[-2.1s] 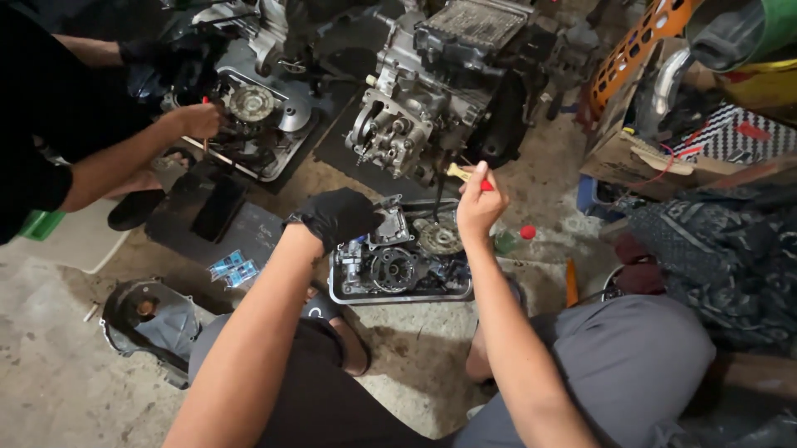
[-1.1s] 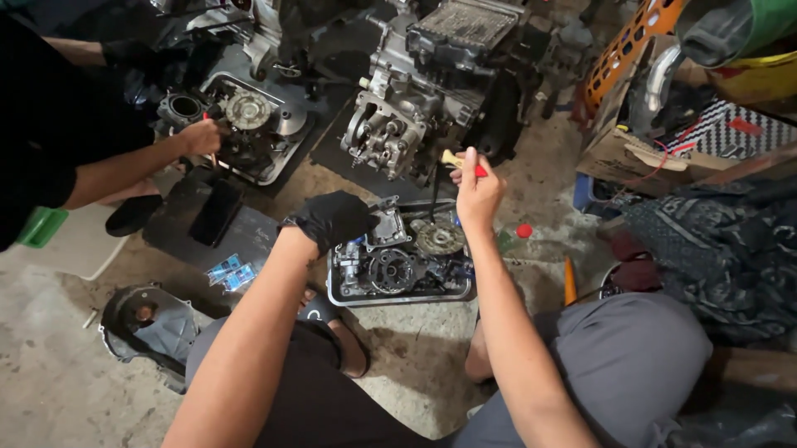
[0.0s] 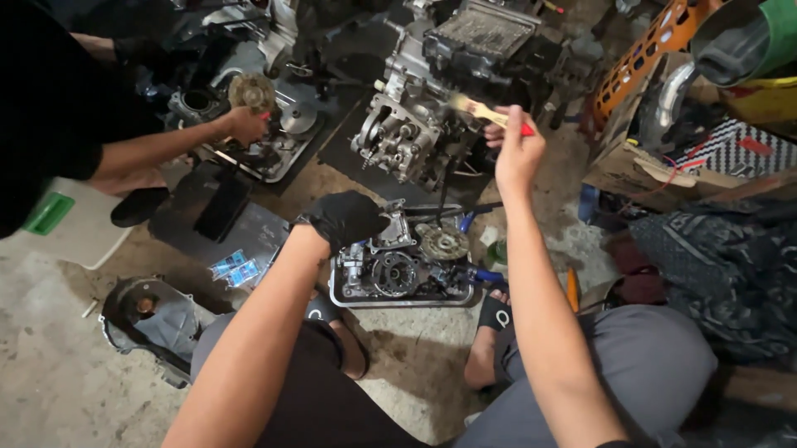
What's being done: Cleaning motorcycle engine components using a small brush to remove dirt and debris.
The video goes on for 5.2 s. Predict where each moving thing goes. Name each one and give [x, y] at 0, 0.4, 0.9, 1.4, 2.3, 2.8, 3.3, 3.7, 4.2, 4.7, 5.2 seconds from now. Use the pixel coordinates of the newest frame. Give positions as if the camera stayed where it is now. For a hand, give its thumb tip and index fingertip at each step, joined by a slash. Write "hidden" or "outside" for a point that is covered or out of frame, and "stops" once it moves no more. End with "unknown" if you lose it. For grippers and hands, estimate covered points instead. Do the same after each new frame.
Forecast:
small wooden paintbrush with red tip: [488, 115] [490, 120] [493, 127] [465, 98] [447, 95] [508, 146] [510, 117] [506, 115] [499, 120] [492, 119] [508, 135]
right hand: [519, 109]/[497, 112] [523, 107]/[496, 115] [537, 125]/[505, 125] [471, 97]/[465, 95] [446, 89]/[443, 94] [548, 139]/[515, 143] [538, 112]/[518, 113] [532, 110]/[511, 110] [523, 119]/[506, 116] [513, 120]/[497, 116] [531, 138]/[515, 137]

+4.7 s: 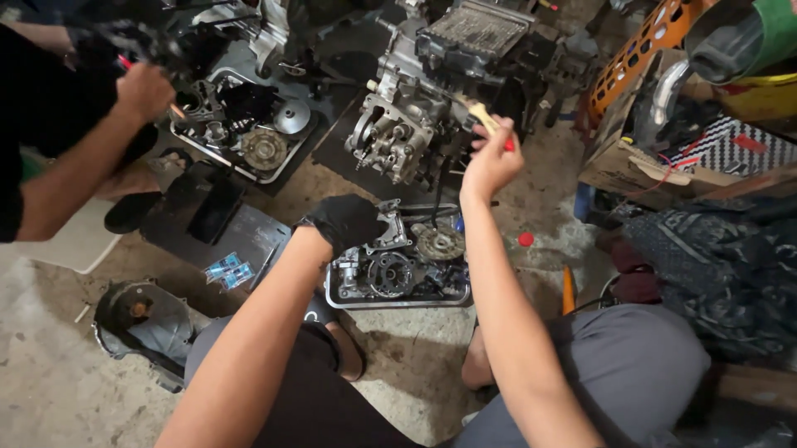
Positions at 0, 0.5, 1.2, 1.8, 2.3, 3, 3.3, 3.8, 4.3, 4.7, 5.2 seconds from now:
small wooden paintbrush with red tip: [487, 121] [503, 137] [525, 148] [499, 164] [503, 173] [467, 181] [474, 178] [455, 186] [439, 195] stops
right hand: [508, 122]/[492, 117] [526, 139]/[510, 138] [555, 155]/[529, 152] [530, 163]/[505, 165] [535, 168]/[508, 170] [474, 171]/[460, 178] [490, 169]/[470, 176] [448, 182]/[449, 183] [432, 202]/[437, 191] stops

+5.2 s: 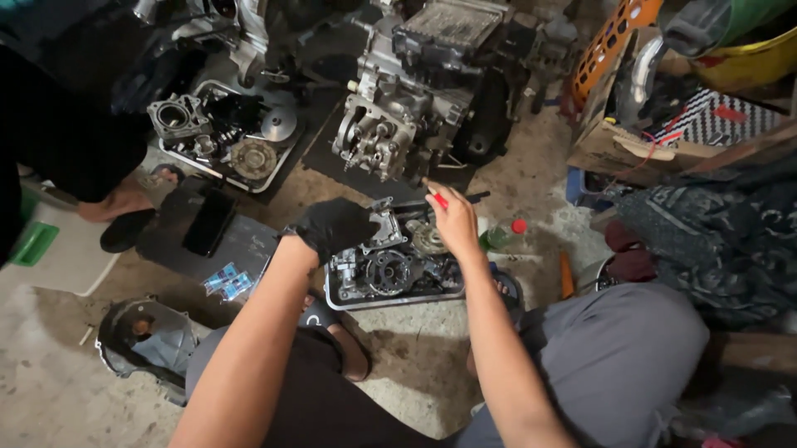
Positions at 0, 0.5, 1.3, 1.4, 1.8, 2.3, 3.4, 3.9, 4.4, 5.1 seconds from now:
small wooden paintbrush with red tip: [432, 190] [428, 205] [409, 187] [409, 187] [410, 187] [414, 188] [409, 194] [405, 206] [399, 207] [396, 216]
right hand: [425, 197]/[426, 185] [420, 210]/[418, 198] [398, 191]/[407, 181] [401, 192]/[409, 182] [398, 191]/[405, 183] [403, 192]/[410, 186] [395, 196]/[404, 187] [393, 212]/[401, 199] [389, 212]/[397, 201] [398, 212]/[397, 225]

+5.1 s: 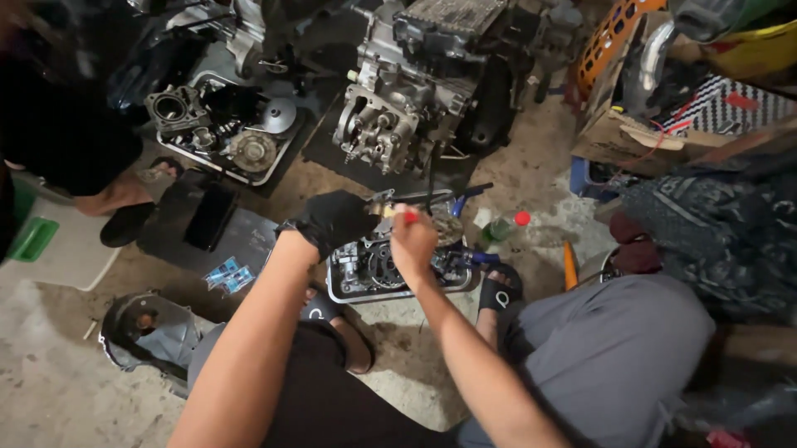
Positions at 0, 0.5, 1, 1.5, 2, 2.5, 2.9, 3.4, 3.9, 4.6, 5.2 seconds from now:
small wooden paintbrush with red tip: [396, 212] [465, 207] [471, 191] [426, 199] [396, 240] [522, 160] [494, 189] [447, 174] [446, 153] [447, 96] [446, 97]
left hand: [377, 224]/[362, 220] [372, 223]/[363, 217] [354, 185]/[336, 175] [350, 208]/[332, 195] [355, 219]/[339, 221] [346, 216]/[330, 219] [373, 151]/[349, 111] [389, 150]/[356, 115] [376, 138]/[352, 109] [377, 141]/[354, 116] [370, 162]/[347, 113]
right hand: [399, 207]/[398, 220] [507, 202]/[476, 201] [520, 193]/[488, 188] [432, 198]/[428, 193] [400, 214]/[406, 243] [528, 152]/[531, 149] [499, 185]/[497, 182] [435, 165]/[452, 179] [443, 129]/[451, 146] [456, 99]/[452, 91] [448, 101]/[448, 96]

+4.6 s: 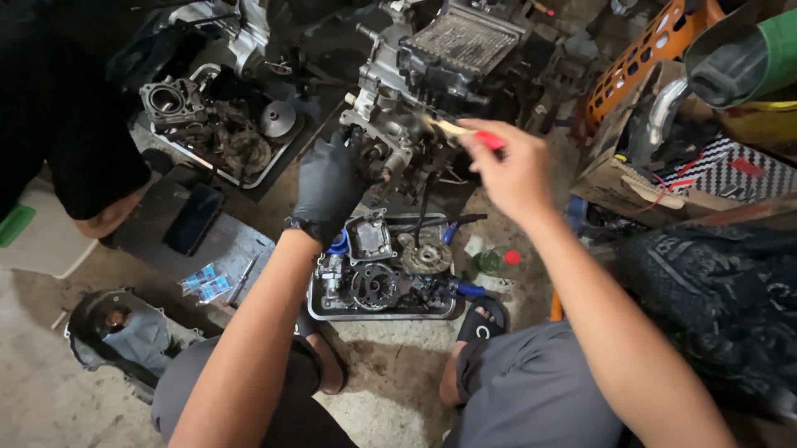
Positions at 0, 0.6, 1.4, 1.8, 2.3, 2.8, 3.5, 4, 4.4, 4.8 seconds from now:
small wooden paintbrush with red tip: [458, 131] [457, 128] [463, 146] [469, 132] [469, 133] [478, 141] [480, 127] [459, 133] stops
left hand: [379, 163]/[359, 133] [369, 180]/[353, 127] [373, 180]/[354, 131] [376, 187]/[357, 134] [383, 175]/[360, 136] [383, 185]/[363, 137] [386, 177]/[364, 132] stops
right hand: [468, 135]/[464, 127] [458, 132]/[459, 126] [465, 163]/[461, 147] [466, 138]/[468, 135] [472, 135]/[469, 133] [476, 132]/[480, 140] [492, 128]/[486, 133] [460, 150]/[457, 134] [459, 152]/[453, 133] [457, 139]/[459, 130]

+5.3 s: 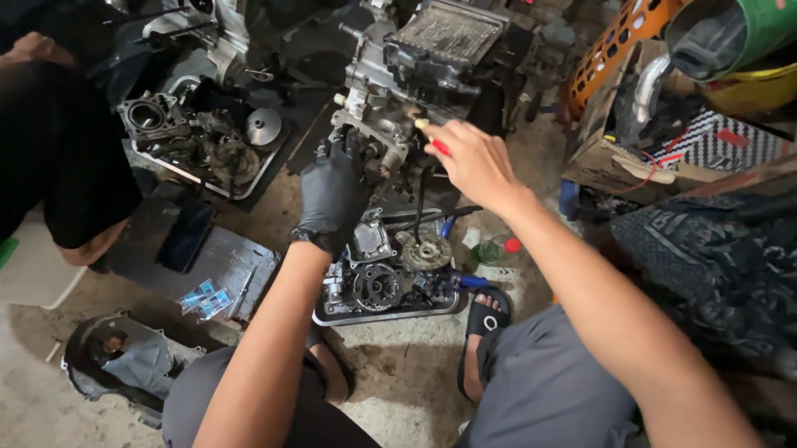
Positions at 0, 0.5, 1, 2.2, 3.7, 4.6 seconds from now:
small wooden paintbrush with red tip: [426, 129] [420, 107] [426, 106] [415, 112] [446, 120] [488, 125]
right hand: [429, 146]/[426, 132] [425, 114]/[422, 108] [443, 98]/[431, 102] [425, 112]/[416, 106] [450, 136]/[446, 121] [490, 125]/[490, 123]

